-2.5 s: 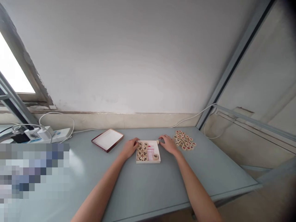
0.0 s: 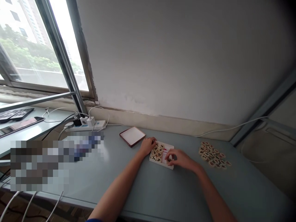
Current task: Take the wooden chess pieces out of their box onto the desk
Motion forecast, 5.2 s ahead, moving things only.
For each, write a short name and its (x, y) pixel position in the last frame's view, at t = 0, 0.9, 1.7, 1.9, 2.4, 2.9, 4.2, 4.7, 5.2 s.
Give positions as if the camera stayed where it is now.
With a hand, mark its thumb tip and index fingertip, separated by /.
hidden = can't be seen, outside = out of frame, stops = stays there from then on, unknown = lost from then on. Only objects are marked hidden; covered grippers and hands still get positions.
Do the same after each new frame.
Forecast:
round wooden chess piece: (169, 161) (192, 144) hidden hidden hidden hidden hidden hidden hidden
round wooden chess piece: (160, 147) (160, 147) (160, 147) (160, 147) (160, 147) (160, 147) (188, 147) hidden hidden
round wooden chess piece: (160, 150) (160, 150) (160, 150) (160, 150) (160, 150) (160, 150) (160, 150) (162, 152) (171, 143)
right hand: (170, 162)/(167, 159) (196, 147)/(193, 144) (183, 147)/(180, 143) (183, 146)/(181, 144) (188, 147)/(186, 145) (184, 144)/(180, 142) (190, 147)/(188, 146) (168, 154)/(162, 149) (172, 147)/(169, 141)

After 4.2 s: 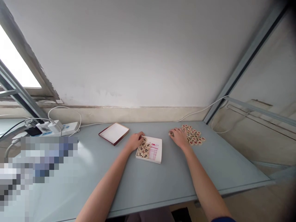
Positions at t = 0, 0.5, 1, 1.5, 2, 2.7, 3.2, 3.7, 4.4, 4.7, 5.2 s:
round wooden chess piece: (148, 146) (145, 144) (153, 134) hidden hidden hidden hidden hidden hidden hidden hidden
round wooden chess piece: (147, 150) (147, 150) (147, 150) (147, 150) (148, 142) hidden hidden hidden hidden hidden hidden
round wooden chess piece: (146, 155) (146, 155) (146, 155) (146, 155) (146, 155) (146, 155) (142, 153) (165, 134) (177, 133) hidden hidden
right hand: (172, 133)/(171, 133) (153, 144)/(147, 141) (155, 137)/(153, 131) (173, 134)/(171, 130) (150, 145)/(146, 142) (162, 138)/(159, 135) (147, 156)/(146, 156) (164, 136)/(163, 135) (179, 135)/(176, 135) (174, 134)/(172, 131) (169, 133)/(166, 130)

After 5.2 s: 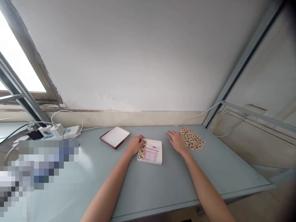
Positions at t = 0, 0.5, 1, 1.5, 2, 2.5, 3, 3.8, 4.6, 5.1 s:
round wooden chess piece: (141, 156) (141, 156) (143, 157) (145, 157) (175, 135) hidden hidden hidden hidden hidden
round wooden chess piece: hidden hidden hidden hidden (145, 144) (145, 144) (146, 146) (148, 149) (155, 145) (169, 137)
right hand: (170, 137)/(167, 134) (148, 156)/(144, 155) (145, 160)/(144, 159) (146, 158)/(142, 155) (176, 136)/(174, 135) (159, 143)/(154, 139) (150, 152)/(142, 148) (152, 150)/(146, 147) (151, 149)/(150, 145) (165, 138)/(164, 135)

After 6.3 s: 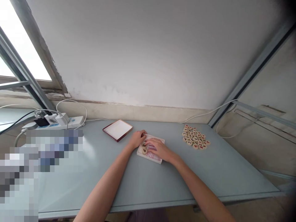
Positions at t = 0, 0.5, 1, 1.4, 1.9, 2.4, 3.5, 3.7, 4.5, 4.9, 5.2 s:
white box base: (151, 149) (151, 149) (151, 149) (152, 147) (154, 145) (153, 143) (153, 143) (153, 143) (153, 143) (154, 146) (154, 146)
folded red-lined paper chessboard: (153, 155) (153, 155) (153, 155) (153, 155) (153, 155) (154, 148) (170, 144) (170, 144) (167, 136) (156, 144) (156, 146)
round wooden chess piece: (145, 146) (146, 146) (177, 137) (182, 138) hidden hidden hidden hidden hidden hidden hidden
round wooden chess piece: (145, 151) (145, 151) (145, 151) (147, 150) (171, 136) (179, 135) hidden hidden hidden hidden hidden
left hand: (144, 136)/(147, 135) (145, 135)/(147, 135) (144, 135)/(146, 135) (144, 135)/(146, 134) (143, 134)/(145, 134) (143, 134)/(145, 134) (139, 128)/(141, 126) (139, 128)/(141, 127) (148, 136)/(147, 133) (151, 133)/(153, 132) (151, 134)/(147, 125)
right hand: (148, 150)/(144, 146) (146, 147)/(143, 145) (179, 137)/(177, 137) (150, 152)/(144, 149) (170, 136)/(166, 134) (158, 141)/(155, 138) (171, 133)/(170, 128) (172, 133)/(174, 134) (167, 131)/(168, 131) (156, 137)/(154, 136) (158, 137)/(156, 132)

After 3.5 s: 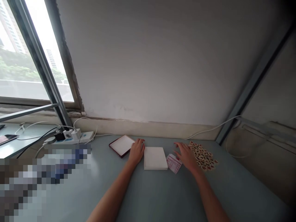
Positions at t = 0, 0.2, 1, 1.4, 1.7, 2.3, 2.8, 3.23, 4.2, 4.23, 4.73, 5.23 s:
white box base: (155, 158) (155, 158) (155, 158) (157, 165) (157, 164) (158, 163) (164, 171) (163, 169) stops
folded red-lined paper chessboard: (174, 163) (174, 163) (169, 154) (158, 163) (157, 165) (161, 169) stops
round wooden chess piece: hidden hidden hidden hidden (184, 153) (179, 152) (159, 157) (155, 157) stops
round wooden chess piece: hidden hidden hidden hidden hidden hidden hidden (188, 154) (185, 152) (184, 152) (160, 159) (159, 158)
left hand: (143, 145)/(145, 142) (143, 145)/(145, 144) (151, 153)/(151, 150) (154, 150)/(156, 149) (154, 152)/(150, 142) (152, 158)/(155, 149) (157, 152)/(157, 147) (156, 156)/(155, 148) (157, 158)/(157, 156) stops
right hand: (175, 151)/(174, 146) (176, 151)/(178, 151) (170, 149)/(171, 148) (159, 155)/(157, 153) (162, 155)/(160, 149) (179, 152)/(178, 151) (160, 159)/(157, 156) (159, 160)/(155, 158) (185, 153)/(185, 151) (184, 152)/(184, 151) (162, 161)/(159, 157) (190, 158)/(191, 157)

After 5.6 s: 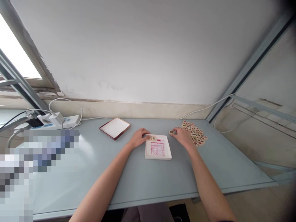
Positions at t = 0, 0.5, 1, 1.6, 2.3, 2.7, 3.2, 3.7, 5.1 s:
round wooden chess piece: (172, 133) (159, 137) stops
round wooden chess piece: hidden hidden (185, 136) (165, 141) (162, 139) stops
round wooden chess piece: hidden hidden hidden hidden (187, 137) (179, 138) (148, 140) (148, 141) hidden
left hand: (150, 136)/(151, 136) (150, 137)/(150, 136) (150, 136)/(151, 136) (149, 137)/(150, 135) (148, 135)/(150, 135) (147, 131)/(148, 134) (149, 133)/(150, 134) (151, 139)/(151, 133) (153, 142)/(150, 133)
right hand: (172, 133)/(173, 132) (160, 140)/(162, 140) (183, 139)/(183, 135) (165, 143)/(165, 141) (185, 138)/(184, 135) (178, 139)/(178, 137) (151, 142)/(149, 140) (187, 135)/(188, 132) (165, 136)/(166, 136)

